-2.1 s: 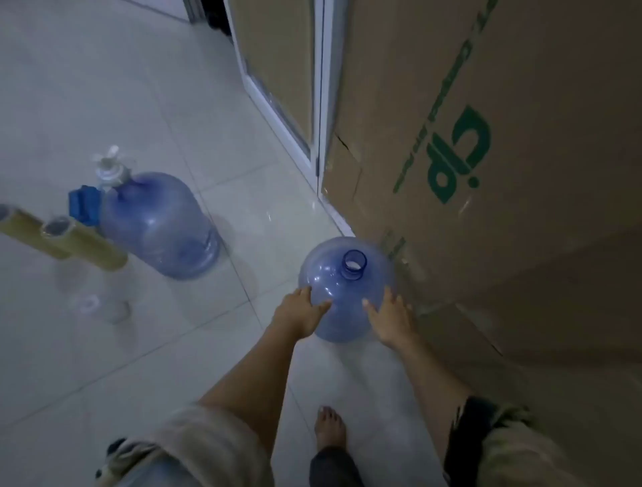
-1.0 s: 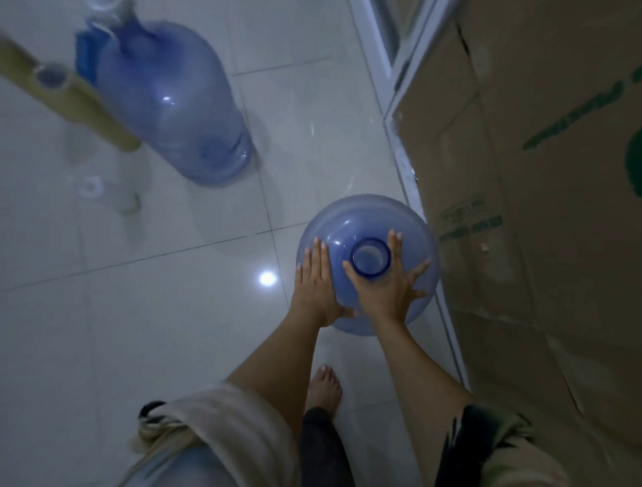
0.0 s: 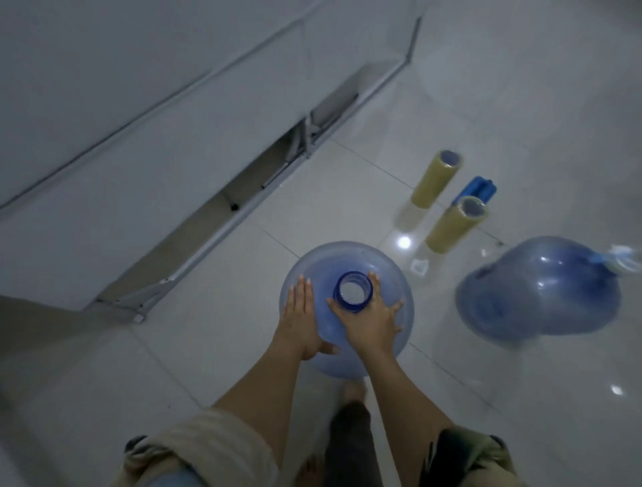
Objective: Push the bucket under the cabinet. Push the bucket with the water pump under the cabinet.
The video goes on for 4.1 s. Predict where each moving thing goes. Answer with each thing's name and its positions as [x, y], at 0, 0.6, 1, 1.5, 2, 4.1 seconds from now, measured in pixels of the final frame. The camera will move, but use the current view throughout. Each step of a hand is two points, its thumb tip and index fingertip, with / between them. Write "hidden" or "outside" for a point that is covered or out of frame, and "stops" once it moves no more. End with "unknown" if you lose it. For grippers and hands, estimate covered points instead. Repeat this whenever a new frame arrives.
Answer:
open blue water jug: [346, 306] [250, 238] [232, 245] [228, 246] [222, 259] [222, 259]
blue water jug with white pump: [542, 288] [542, 288] [542, 288] [542, 288] [542, 288] [558, 279]
left hand: [344, 346]/[305, 279] [241, 239]/[200, 212] [221, 241]/[185, 221] [245, 252]/[209, 235] [347, 255]/[326, 232] [560, 271]/[546, 231]
right hand: [331, 294]/[378, 269] [217, 207]/[250, 186] [194, 213]/[226, 195] [263, 228]/[274, 195] [387, 270]/[408, 252] [577, 236]/[612, 254]

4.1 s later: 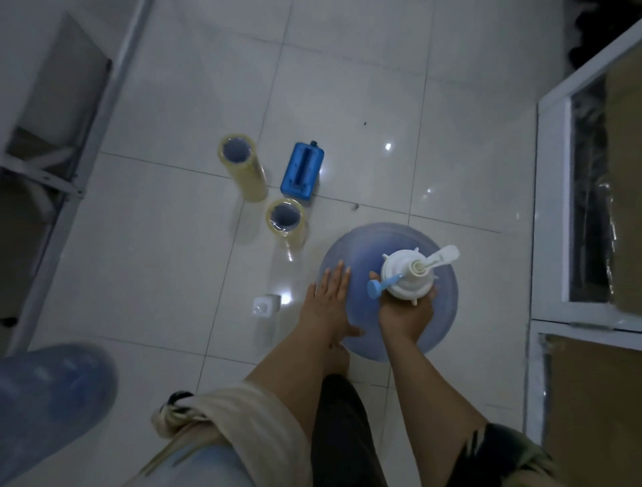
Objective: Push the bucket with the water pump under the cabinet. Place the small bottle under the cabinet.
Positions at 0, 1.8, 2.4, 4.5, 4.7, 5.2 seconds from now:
blue water jug with white pump: [389, 289] [4, 284] [2, 284] [27, 300] stops
small white pump bottle: [266, 306] hidden hidden hidden [130, 217] [102, 217]
left hand: [366, 325]/[345, 263] outside outside unknown
right hand: [370, 275]/[419, 271] outside outside unknown

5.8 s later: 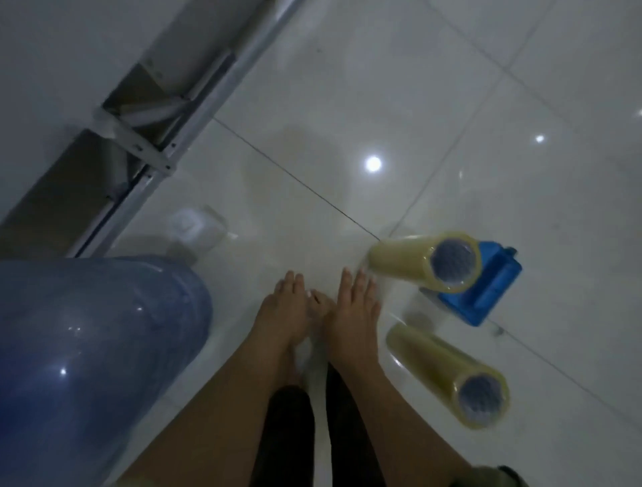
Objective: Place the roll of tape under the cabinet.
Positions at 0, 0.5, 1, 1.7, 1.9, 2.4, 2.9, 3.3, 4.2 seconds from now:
stack of clear tape rolls: [451, 377] [461, 382] [449, 379] [274, 214] [241, 167] [226, 171] stops
stack of clear tape rolls: [426, 262] [426, 262] [426, 262] [426, 262] [426, 262] [426, 262] [437, 274] [433, 250] [314, 91]
left hand: [308, 304]/[295, 266] [438, 406]/[447, 348] [442, 405]/[448, 352] [255, 226]/[237, 164] [227, 183]/[203, 128] [323, 222]/[296, 156] [451, 272]/[462, 219] [451, 247]/[455, 199] [312, 102]/[294, 39]
right hand: [322, 295]/[349, 266] [437, 409]/[507, 376] [430, 403]/[483, 369] [262, 244]/[274, 179] [236, 186]/[230, 129] [352, 204]/[369, 145] [425, 287]/[489, 231] [435, 261]/[457, 204] [321, 100]/[320, 38]

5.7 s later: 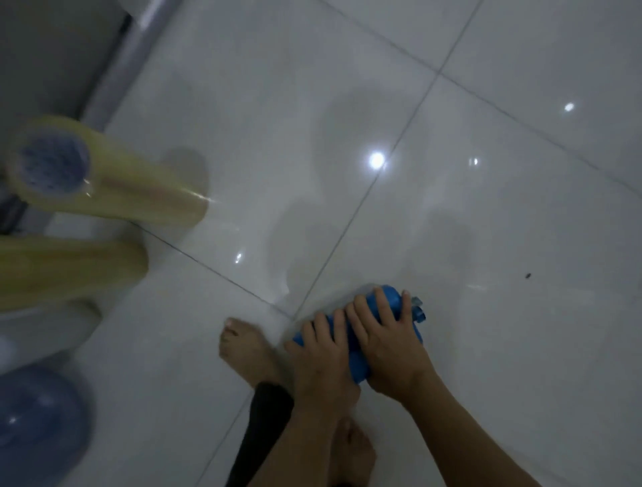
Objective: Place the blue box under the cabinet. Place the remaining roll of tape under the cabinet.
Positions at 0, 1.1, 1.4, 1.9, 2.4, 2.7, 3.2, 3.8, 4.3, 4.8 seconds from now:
stack of clear tape rolls: [105, 176] [105, 176] [105, 176] [105, 176] [105, 176] [105, 176] [119, 183] [73, 131] [52, 96] [53, 102]
box with blue lid: [359, 333] [190, 79] [191, 77] [145, 36] [134, 26] [130, 20] [146, 32] stops
left hand: [358, 400]/[335, 332] [196, 98]/[138, 33] [204, 121]/[130, 58] [142, 81]/[98, 24] [144, 59]/[86, 11] [130, 54]/outside [125, 186]/outside [56, 126]/outside [6, 66]/outside outside
right hand: [382, 389]/[364, 318] [192, 100]/[139, 27] [216, 105]/[170, 32] [172, 45]/outside [153, 51]/outside [125, 79]/outside [129, 187]/outside [67, 141]/outside [12, 59]/outside outside

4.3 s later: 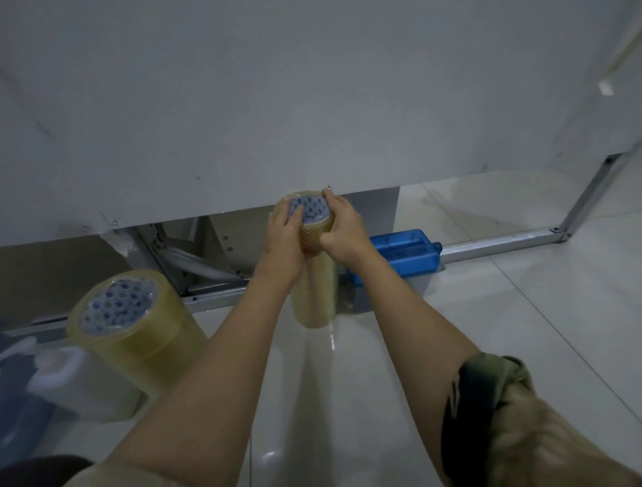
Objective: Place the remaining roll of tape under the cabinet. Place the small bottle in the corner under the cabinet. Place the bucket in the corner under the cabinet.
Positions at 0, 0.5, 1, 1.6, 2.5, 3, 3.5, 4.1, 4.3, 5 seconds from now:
blue water jug with white pump: [20, 407] [20, 407] [20, 407] [20, 407] [20, 407] [20, 407] [20, 407] [20, 407] outside outside
small white pump bottle: [82, 385] [82, 385] [82, 385] [82, 385] [71, 387] [128, 318] [157, 298] [163, 302] stops
stack of clear tape rolls: [135, 331] [135, 331] [170, 363] [230, 272] [221, 274] stops
left hand: [314, 236]/[307, 205] [278, 255]/[255, 192] [162, 359]/[119, 268] [224, 270]/[200, 227] [46, 398]/outside [106, 328]/[113, 303] [137, 310]/[133, 285] outside outside outside
right hand: [321, 236]/[328, 191] [283, 243]/[286, 184] [156, 375]/[120, 269] [212, 272]/[231, 210] [89, 392]/[77, 332] [129, 338]/[117, 294] [144, 292]/[153, 269] outside outside outside

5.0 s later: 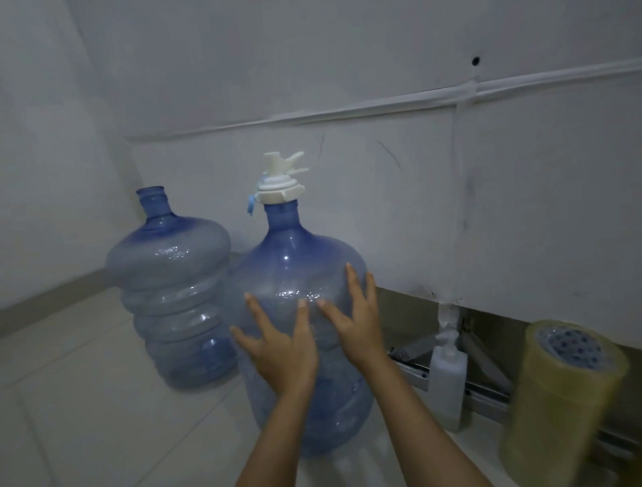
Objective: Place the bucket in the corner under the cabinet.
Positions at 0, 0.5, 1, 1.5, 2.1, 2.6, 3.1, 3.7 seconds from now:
open blue water jug: [173, 296] [173, 296] [173, 296] [167, 292] [178, 290] [197, 288] [195, 288] [191, 287]
blue water jug with white pump: [299, 331] [304, 334] [252, 287] stops
left hand: [301, 298]/[246, 292] [300, 303]/[253, 291] [188, 283]/[176, 283] [126, 263]/[109, 263] [128, 243]/[115, 242] [147, 235]/[137, 234] [163, 248]/[153, 238] [149, 246]/[132, 243]
right hand: [313, 301]/[346, 260] [320, 283]/[351, 261] [180, 315]/[202, 282] [135, 285]/[158, 251] [130, 251]/[156, 239] [150, 273]/[171, 251] [186, 240]/[215, 231] [163, 245]/[203, 229]

